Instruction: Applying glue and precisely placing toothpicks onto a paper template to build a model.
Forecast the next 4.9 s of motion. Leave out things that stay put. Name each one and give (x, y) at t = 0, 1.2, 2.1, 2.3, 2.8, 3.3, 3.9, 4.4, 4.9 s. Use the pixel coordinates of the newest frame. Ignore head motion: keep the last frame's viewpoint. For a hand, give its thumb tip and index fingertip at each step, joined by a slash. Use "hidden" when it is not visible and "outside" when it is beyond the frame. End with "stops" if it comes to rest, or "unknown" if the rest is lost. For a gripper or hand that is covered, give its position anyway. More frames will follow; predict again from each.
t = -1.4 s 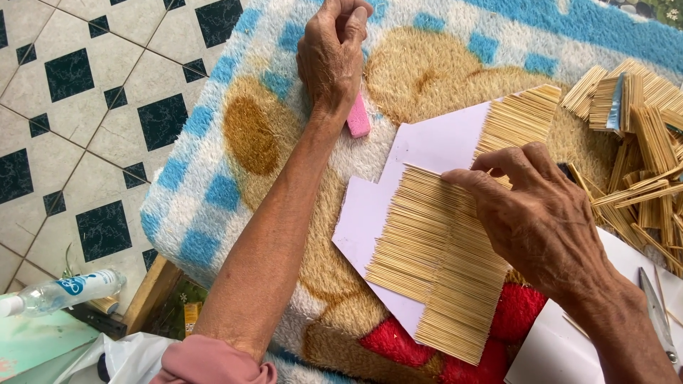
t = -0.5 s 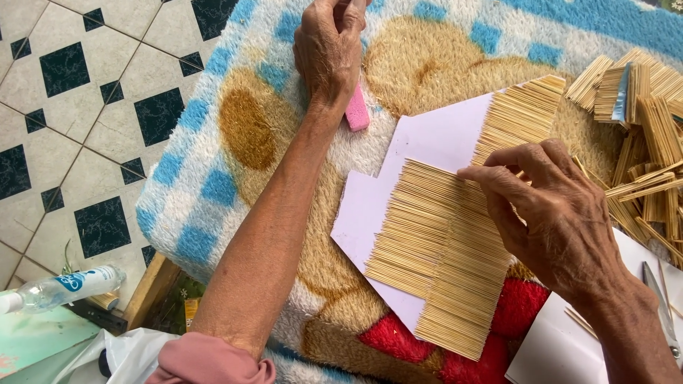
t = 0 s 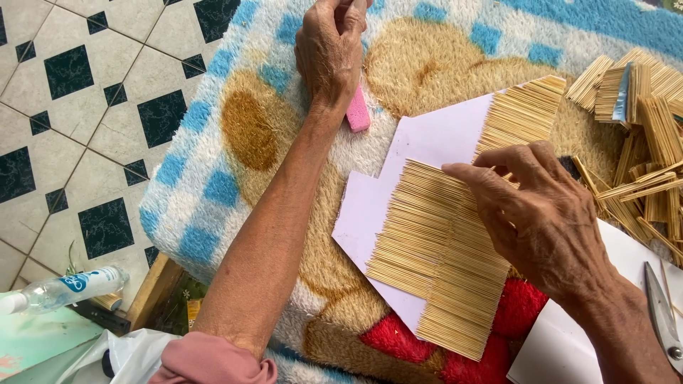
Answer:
wooden toothpick: hidden (600, 327) (600, 327) (603, 325) (605, 342) (526, 262) (428, 163) stops
left hand: (361, 2)/(359, 2) outside outside outside outside outside outside (353, 3)/(352, 3) outside/(354, 12)
right hand: (478, 192)/(454, 173) (647, 358)/(647, 350) (662, 377)/(662, 369) (652, 364)/(654, 355) (650, 366)/(654, 365) (518, 214)/(513, 209) (460, 165)/(458, 172) (473, 164)/(471, 165) (476, 179)/(458, 177)

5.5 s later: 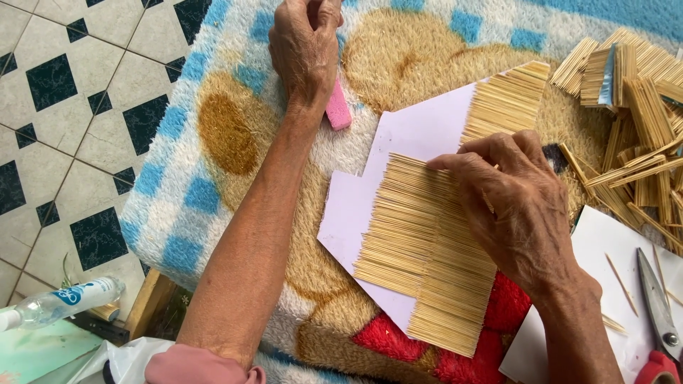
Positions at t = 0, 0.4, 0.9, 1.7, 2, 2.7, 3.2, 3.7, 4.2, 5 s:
wooden toothpick: hidden hidden hidden hidden hidden hidden hidden hidden (619, 312) (608, 327)
wooden toothpick: hidden hidden hidden hidden hidden hidden hidden hidden (618, 308) (605, 324)
left hand: outside/(337, 14) (330, 2)/(334, 18) (331, 3)/(334, 18) (329, 9)/(324, 25) (330, 7)/(319, 28) (326, 7)/(317, 36) (327, 7)/(318, 37) (333, 3)/(323, 5) outside (330, 1)/(318, 6)
right hand: (457, 178)/(438, 172) (455, 180)/(438, 175) (454, 178)/(441, 175) (451, 175)/(438, 171) (450, 184)/(436, 173) (450, 185)/(434, 176) (457, 176)/(441, 170) (623, 261)/(628, 252) (660, 343)/(658, 337) (649, 351)/(654, 341)

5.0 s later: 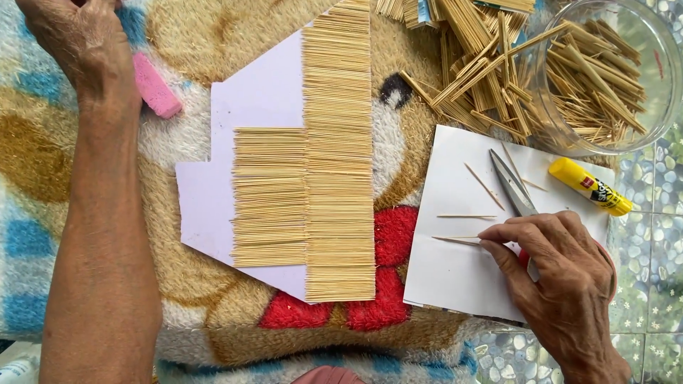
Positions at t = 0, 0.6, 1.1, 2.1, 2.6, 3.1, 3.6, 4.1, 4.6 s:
wooden toothpick: (459, 241) (458, 242) (461, 242) (254, 131) (231, 133) (238, 135) (242, 133) stops
wooden toothpick: (462, 239) (475, 221) (472, 229) stops
left hand: outside (91, 16)/(88, 26) (96, 7)/(101, 17) outside outside outside outside/(95, 10) outside/(98, 11) outside/(99, 13)
right hand: (489, 250)/(489, 240) (502, 243)/(507, 233) (485, 249)/(487, 245) (271, 124)/(271, 129) (246, 130)/(248, 132) (258, 127)/(253, 131) (259, 123)/(255, 126) (293, 110)/(257, 97) (295, 127)/(249, 119)

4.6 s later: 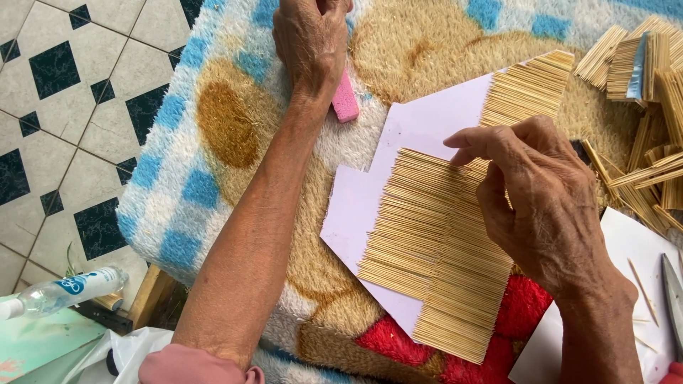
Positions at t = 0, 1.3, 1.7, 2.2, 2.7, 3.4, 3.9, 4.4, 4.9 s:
wooden toothpick: (644, 292) (644, 292) (644, 292) (644, 292) (644, 273) (634, 291) (532, 224) (437, 161) (431, 163)
left hand: outside/(335, 11) outside/(334, 19) outside/(327, 19) outside outside outside outside outside outside
right hand: (496, 167)/(456, 147) (483, 177)/(452, 159) (488, 172)/(471, 153) outside outside outside (538, 205)/(518, 186) (469, 168)/(460, 168) (460, 163)/(451, 166)

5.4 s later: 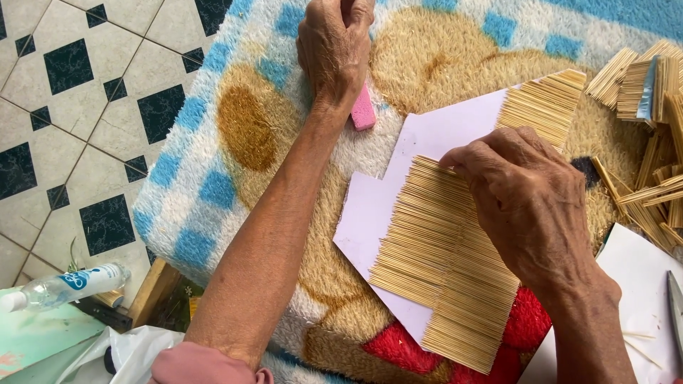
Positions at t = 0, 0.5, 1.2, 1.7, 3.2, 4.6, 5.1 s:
red-handled scissors: (677, 315) (677, 315) (677, 315) (677, 315) (677, 315) outside outside
wooden toothpick: (434, 161) (445, 164) (444, 162) (447, 162) (444, 165) (468, 156) (468, 156)
left hand: outside/(362, 12) outside/(358, 15) (362, 0)/(355, 16) (362, 1)/(355, 22) (358, 5)/(349, 27) outside outside
right hand: (464, 165)/(452, 168) (499, 165)/(484, 160) (496, 177)/(475, 177) (500, 174)/(479, 176) (502, 179)/(466, 153) outside outside

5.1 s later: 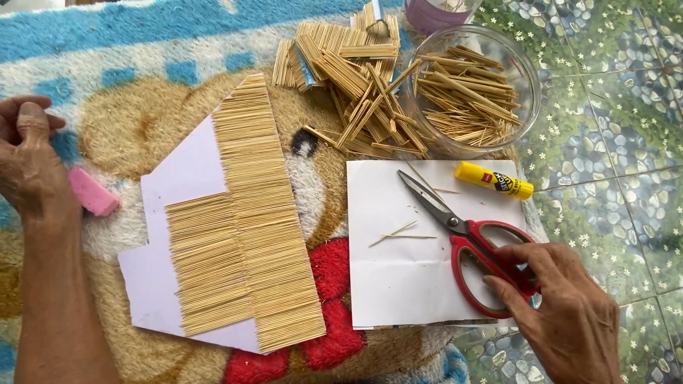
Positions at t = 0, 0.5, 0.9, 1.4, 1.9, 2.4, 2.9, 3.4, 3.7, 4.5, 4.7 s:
red-handled scissors: (459, 227) (451, 230) (299, 263) stops
wooden toothpick: (425, 180) (425, 180) (422, 174) (315, 189) (188, 207) (182, 214) (182, 216) (178, 215) (185, 214) (174, 215) (174, 216)
left hand: (32, 110)/(43, 102) (30, 105)/(36, 98) (36, 105)/(39, 103) (34, 119)/(43, 116) (23, 123)/(31, 121) (34, 123)/(40, 121) (38, 125)/(46, 126) (37, 124)/(55, 134) (35, 127)/(51, 136) (40, 129)/(50, 143) (44, 131)/(53, 147)
right hand: (496, 287)/(504, 254) (495, 278)/(510, 249) (433, 191)/(442, 188) (371, 195)/(366, 181) (192, 201)/(187, 206) (191, 207)/(192, 208) (196, 205)/(191, 209) (194, 204)/(193, 210) (220, 186)/(208, 187) (206, 214)/(190, 215) (202, 215)/(192, 216)

